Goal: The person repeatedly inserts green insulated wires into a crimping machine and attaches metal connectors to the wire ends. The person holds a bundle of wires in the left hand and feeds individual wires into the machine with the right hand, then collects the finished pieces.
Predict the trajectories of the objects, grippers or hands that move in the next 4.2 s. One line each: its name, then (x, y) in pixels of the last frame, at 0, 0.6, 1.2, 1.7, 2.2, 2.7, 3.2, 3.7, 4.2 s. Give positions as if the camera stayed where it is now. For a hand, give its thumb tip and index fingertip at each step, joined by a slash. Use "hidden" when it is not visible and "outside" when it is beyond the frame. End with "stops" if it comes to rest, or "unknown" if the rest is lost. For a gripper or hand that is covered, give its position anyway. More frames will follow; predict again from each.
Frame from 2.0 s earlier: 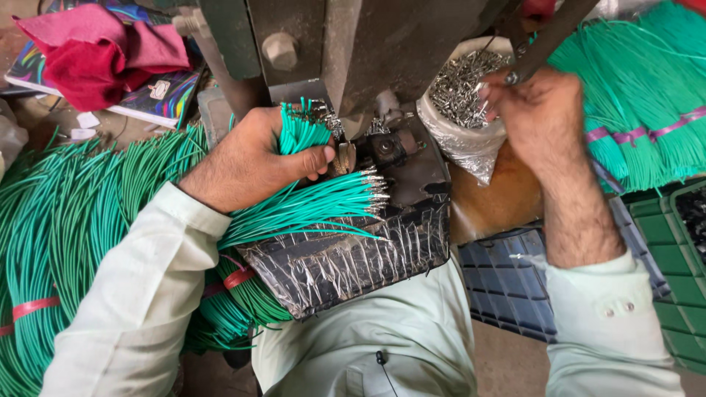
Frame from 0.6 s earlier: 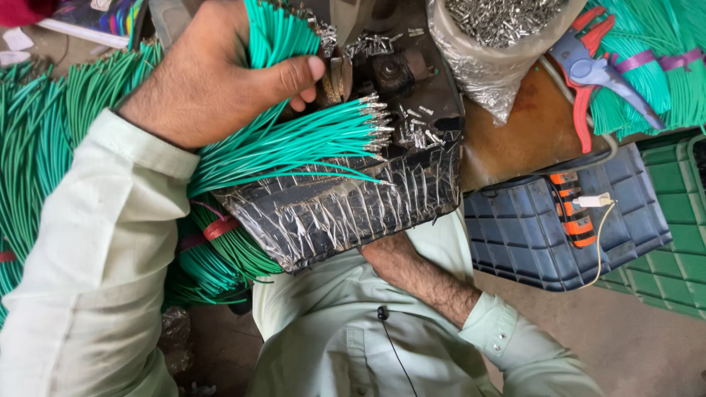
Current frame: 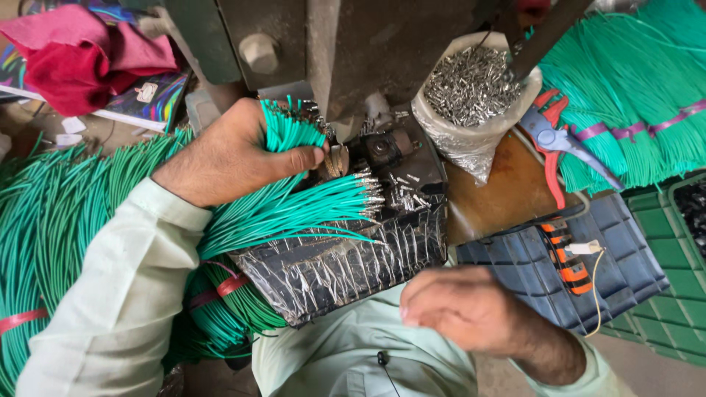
left hand: (317, 161)/(324, 153) (320, 148)/(323, 146) (325, 156)/(326, 153) (329, 160)/(324, 154) (323, 159)/(331, 147) (320, 151)/(327, 139) (324, 153)/(326, 147) (327, 151)/(322, 156) (323, 151)/(326, 149)
right hand: (419, 315)/(412, 311) (361, 138)/(357, 131) (377, 159)/(374, 148) (403, 166)/(407, 160) (371, 139)/(367, 133) (365, 142)/(361, 135) (421, 173)/(421, 163) (378, 143)/(374, 134) (366, 138)/(364, 141)

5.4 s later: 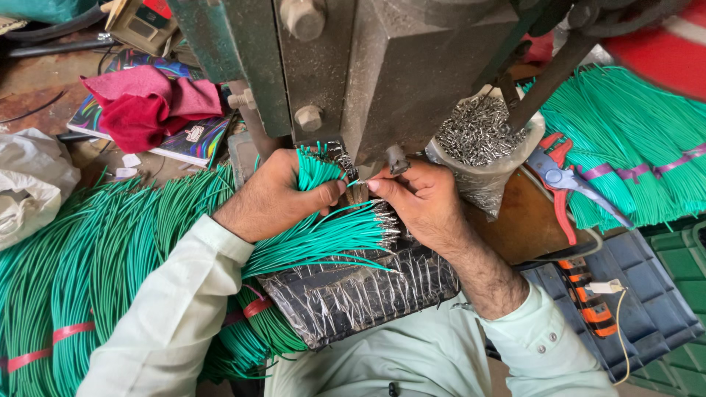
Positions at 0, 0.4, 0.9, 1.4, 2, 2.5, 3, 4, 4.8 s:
right hand: (377, 183)/(373, 179) (378, 190)/(375, 182) (425, 211)/(423, 207) (378, 183)/(376, 179) (399, 208)/(391, 199) (433, 205)/(424, 199) (377, 186)/(374, 182) (414, 217)/(417, 211) (378, 184)/(378, 185)

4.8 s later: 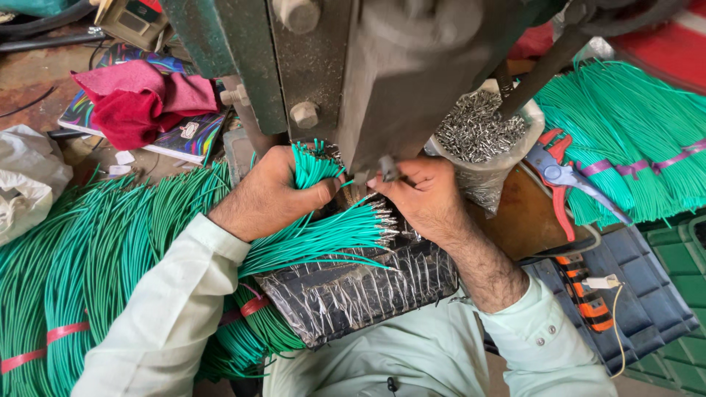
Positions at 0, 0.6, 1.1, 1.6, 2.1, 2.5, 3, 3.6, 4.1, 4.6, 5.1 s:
bundle of green wires: (313, 169) (313, 168) (314, 168) (315, 171) (315, 169) (315, 172) (313, 173) (316, 173) (322, 181) (316, 171) (316, 172)
left hand: (331, 189)/(338, 185) (339, 190)/(341, 187) (339, 189)/(340, 190) (338, 191)/(336, 195) (340, 192)/(335, 196) (338, 191)/(335, 195) (332, 192)/(331, 193) (333, 192)/(337, 190) (344, 209)/(344, 184) (343, 196)/(340, 195) (341, 190)/(337, 197)
right hand: (375, 179)/(375, 180) (407, 230)/(411, 218) (387, 180)/(382, 171) (374, 183)/(374, 179) (415, 233)/(410, 224) (390, 185)/(384, 179) (385, 174)/(381, 169) (373, 182)/(377, 183) (408, 202)/(399, 196) (419, 199)/(416, 190) (375, 184)/(375, 183)

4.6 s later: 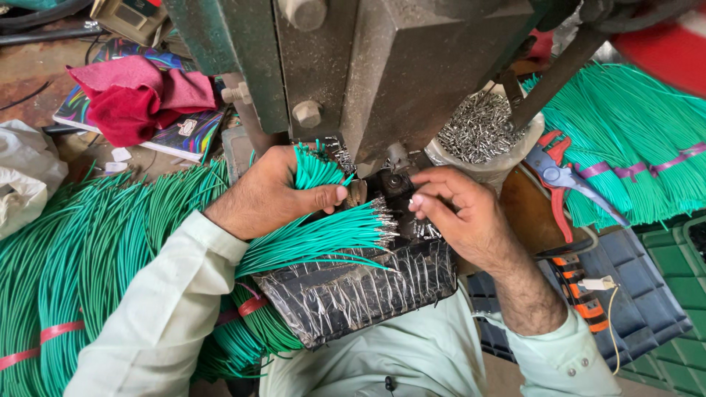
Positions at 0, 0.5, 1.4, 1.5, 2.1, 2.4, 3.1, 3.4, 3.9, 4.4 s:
right hand: (418, 200)/(415, 191) (375, 184)/(374, 184) (408, 225)/(413, 214) (405, 224)/(405, 212) (378, 185)/(376, 182) (376, 182)/(376, 184) (418, 233)/(423, 222) (415, 196)/(413, 190) (375, 185)/(377, 185) (398, 209)/(390, 201)

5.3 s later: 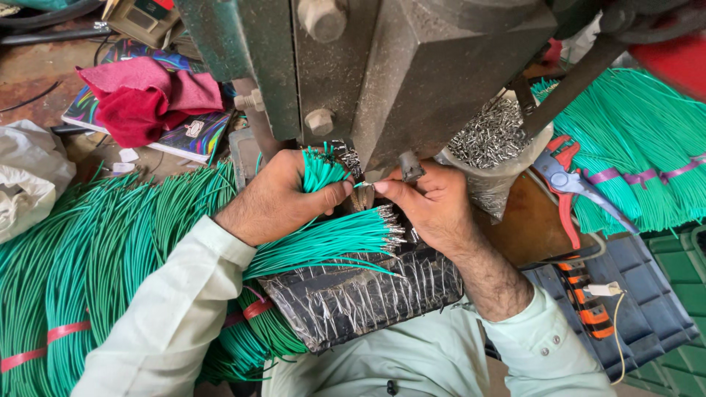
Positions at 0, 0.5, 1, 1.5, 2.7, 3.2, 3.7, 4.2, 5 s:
left hand: (349, 191)/(341, 200) (351, 192)/(340, 199) (348, 196)/(349, 192) (346, 192)/(350, 190) (350, 203)/(349, 190) (346, 196)/(344, 194) (338, 199)/(339, 197) (351, 207)/(346, 183) (344, 193)/(342, 194)
right hand: (383, 186)/(386, 185) (386, 197)/(381, 188) (420, 225)/(416, 217) (390, 185)/(386, 183) (427, 208)/(426, 202) (380, 183)/(379, 185) (378, 186)/(377, 182) (409, 204)/(399, 196) (387, 180)/(380, 171)

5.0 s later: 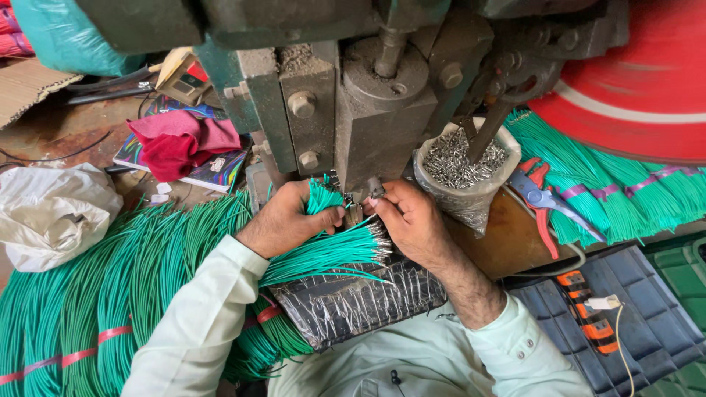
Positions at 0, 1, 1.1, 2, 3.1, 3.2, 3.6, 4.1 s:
bundle of green wires: (323, 198) (324, 205) (323, 203) (321, 202) (336, 229) (329, 216) (328, 212) (323, 205)
left hand: (340, 215)/(340, 215) (345, 223)/(339, 220) (343, 220)/(345, 219) (338, 217)/(342, 213) (351, 250)/(346, 221) (352, 235)/(344, 225) (347, 233)/(348, 223) (341, 220)/(338, 223)
right hand: (377, 203)/(371, 196) (397, 234)/(391, 226) (404, 247)/(401, 238) (366, 210)/(365, 207) (468, 157)/(459, 151) (461, 169)/(457, 163) (416, 247)/(409, 241) (380, 209)/(372, 204)

